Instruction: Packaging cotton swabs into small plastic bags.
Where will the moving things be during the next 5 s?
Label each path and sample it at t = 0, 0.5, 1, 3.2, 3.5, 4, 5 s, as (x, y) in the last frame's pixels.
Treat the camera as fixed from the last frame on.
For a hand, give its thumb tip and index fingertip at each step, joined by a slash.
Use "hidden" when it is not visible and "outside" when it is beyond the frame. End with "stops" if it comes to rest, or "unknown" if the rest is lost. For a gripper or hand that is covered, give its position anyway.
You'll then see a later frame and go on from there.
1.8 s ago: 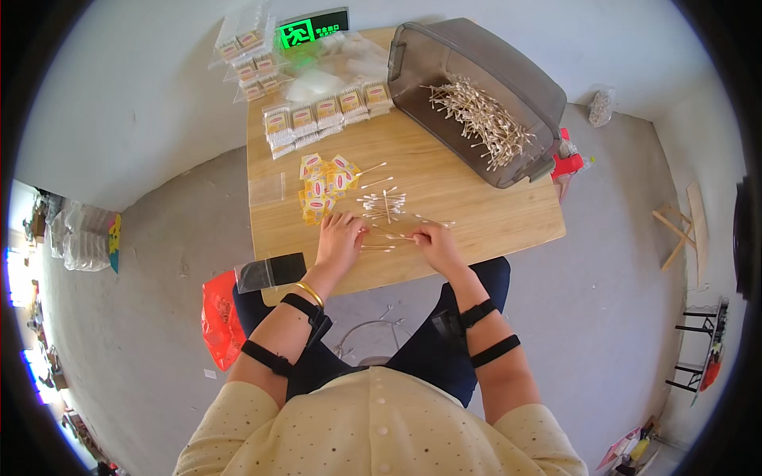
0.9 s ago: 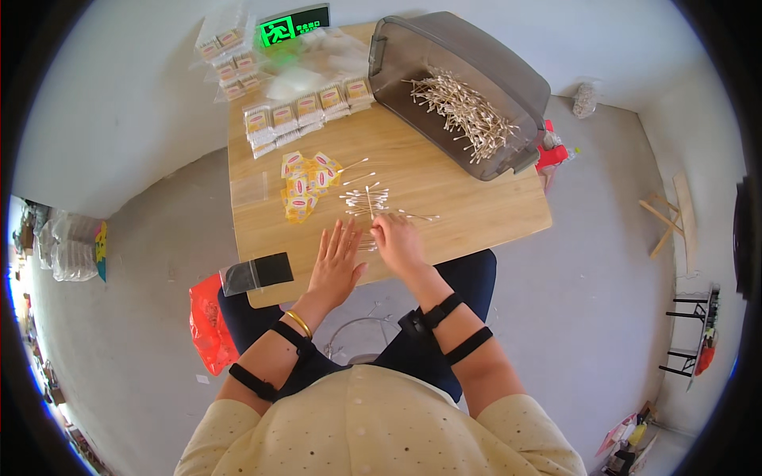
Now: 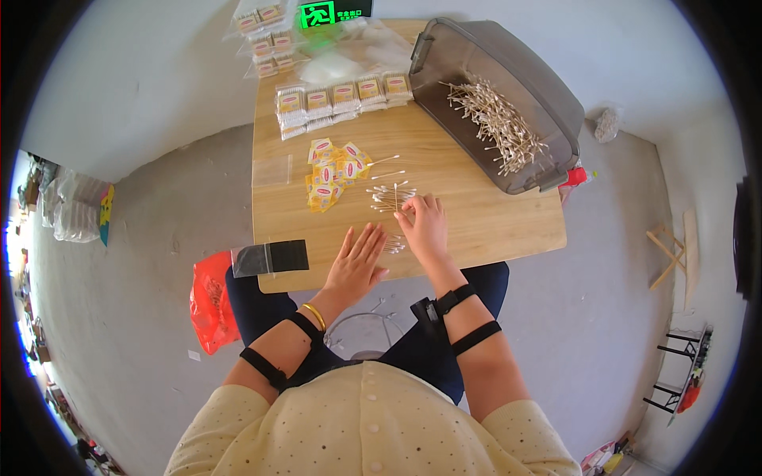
row of cotton swabs: (391, 244) (391, 244) (391, 244) (391, 244) (371, 236) (375, 236) (367, 237)
right hand: (399, 215)/(405, 211) (403, 224)/(406, 223) (398, 212)/(396, 207) (394, 260)/(414, 219) (368, 261)/(383, 219) unknown

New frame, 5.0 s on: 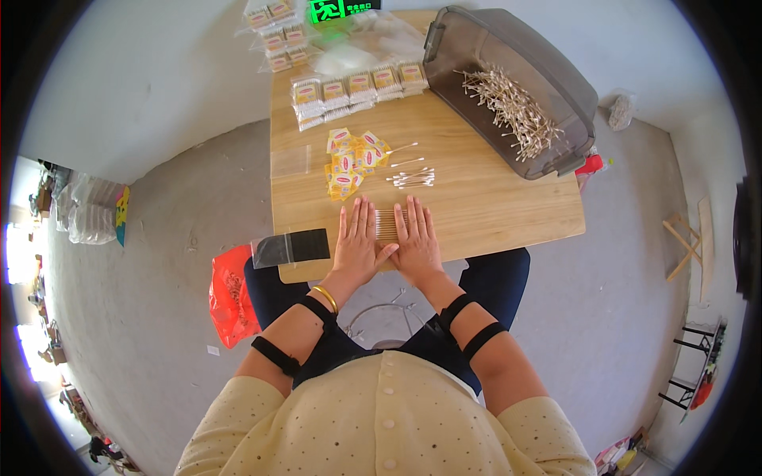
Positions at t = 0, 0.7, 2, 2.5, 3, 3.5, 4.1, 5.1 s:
left hand: (395, 245)/(368, 204) (376, 252)/(361, 217) unknown

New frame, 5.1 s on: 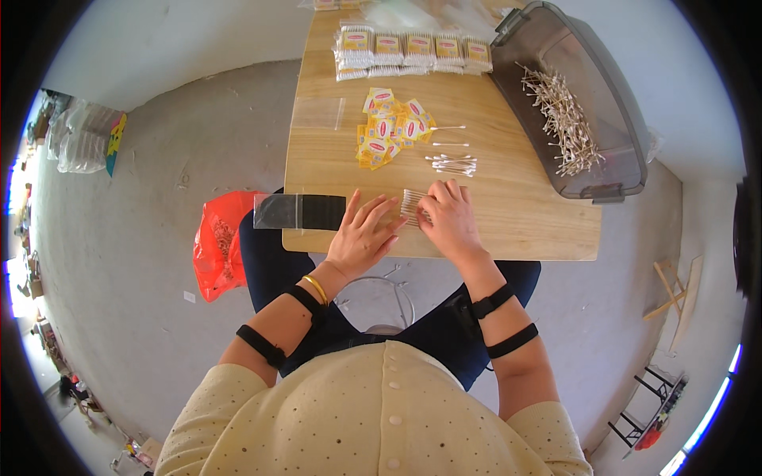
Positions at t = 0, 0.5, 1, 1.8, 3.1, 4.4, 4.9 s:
single cotton swab: hidden (408, 218) (392, 244) hidden hidden hidden hidden
left hand: (393, 238)/(407, 218) (395, 225)/(392, 211) (381, 245)/(377, 240) (218, 257)/(203, 249) (375, 263)/(373, 248) (403, 251)/(407, 231) (390, 258)/(396, 232)
right hand: (423, 213)/(426, 212) (420, 222)/(422, 220) (403, 250)/(407, 248) (397, 247)/(398, 244) (420, 214)/(422, 212) (448, 222)/(450, 218) (435, 241)/(433, 228)

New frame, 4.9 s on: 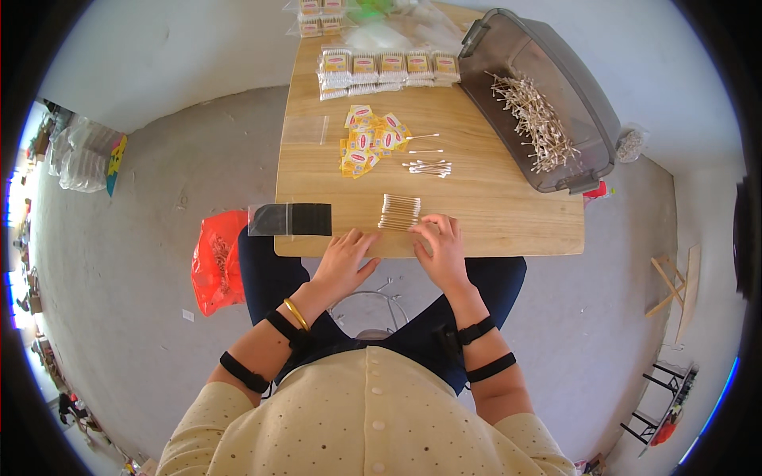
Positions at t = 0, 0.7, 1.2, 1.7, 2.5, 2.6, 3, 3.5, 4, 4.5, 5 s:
left hand: (376, 261)/(380, 237) (375, 261)/(383, 236) (375, 261)/(385, 235) (375, 261)/(386, 234) (375, 261)/(386, 235) (375, 262)/(386, 235) (375, 261)/(386, 234) (379, 236)/(377, 206) (394, 232)/(382, 187) (398, 237)/(379, 190) (319, 219)/(301, 188)
right hand: (418, 243)/(414, 231) (406, 239)/(400, 220) (404, 229)/(401, 214) (405, 223)/(403, 213) (406, 217)/(403, 206) (406, 217)/(403, 207) (405, 215)/(402, 202) (391, 231)/(405, 190) (402, 234)/(422, 193) (384, 235)/(407, 194) (384, 228)/(405, 191)

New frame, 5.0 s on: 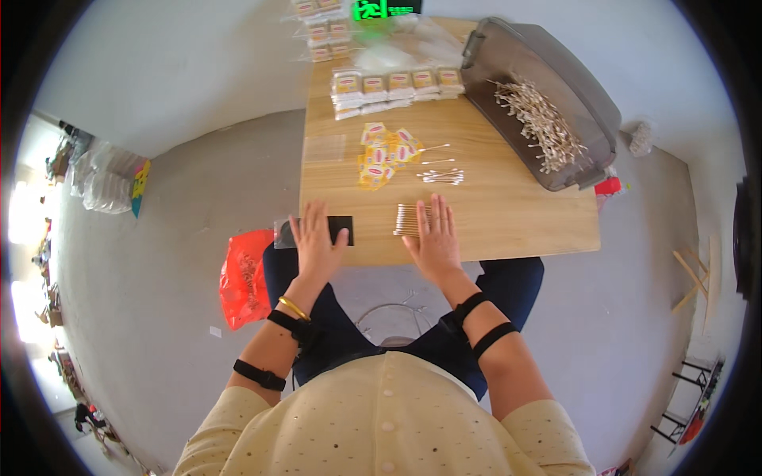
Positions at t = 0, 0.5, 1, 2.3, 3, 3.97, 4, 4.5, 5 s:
row of cotton swabs: (411, 220) (371, 224) (367, 227) (367, 227) (363, 227) (344, 229) (344, 229) (333, 230) (318, 232)
small clear plastic bag: (285, 233) (285, 233) (285, 233) (285, 233) (285, 233) (284, 233) (284, 233) (306, 233) (303, 231)
yellow paper label: hidden hidden (376, 171) (369, 218) (364, 222) (339, 226) (339, 226) (329, 228) (318, 229)
left hand: (343, 232)/(325, 203) (353, 191)/(347, 187) (374, 177)/(359, 175) (363, 217)/(359, 209) (366, 248)/(343, 212) (320, 237)/(311, 235) (319, 236)/(311, 235) (313, 232)/(308, 233) (317, 229)/(302, 217)
right hand: (406, 238)/(424, 201) (372, 239)/(381, 204) (368, 243)/(378, 206) unknown

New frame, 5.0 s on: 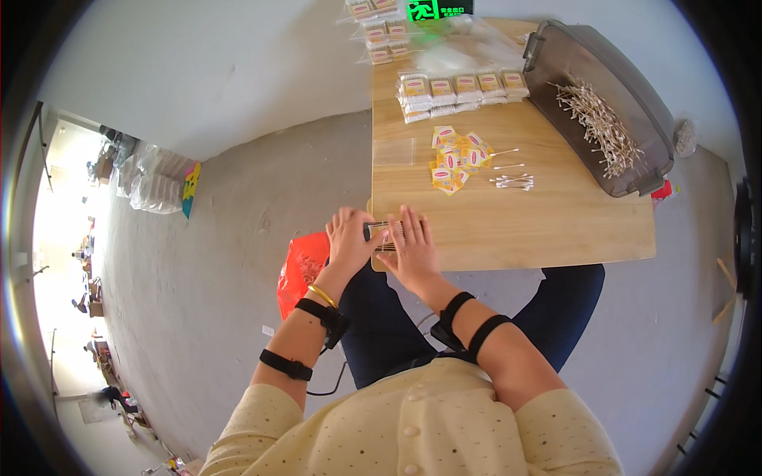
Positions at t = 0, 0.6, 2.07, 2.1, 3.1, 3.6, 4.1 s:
row of cotton swabs: (385, 237) (383, 238) hidden hidden (385, 237) (368, 238) (368, 238)
yellow paper label: (387, 234) (375, 236) hidden hidden (379, 235) (367, 236) (367, 236)
left hand: (382, 234)/(366, 221) (384, 244)/(366, 227) (380, 230)/(371, 225) (379, 229)/(371, 225) (362, 216)/(361, 230) (415, 236)/(404, 213) (515, 227)/(507, 187)

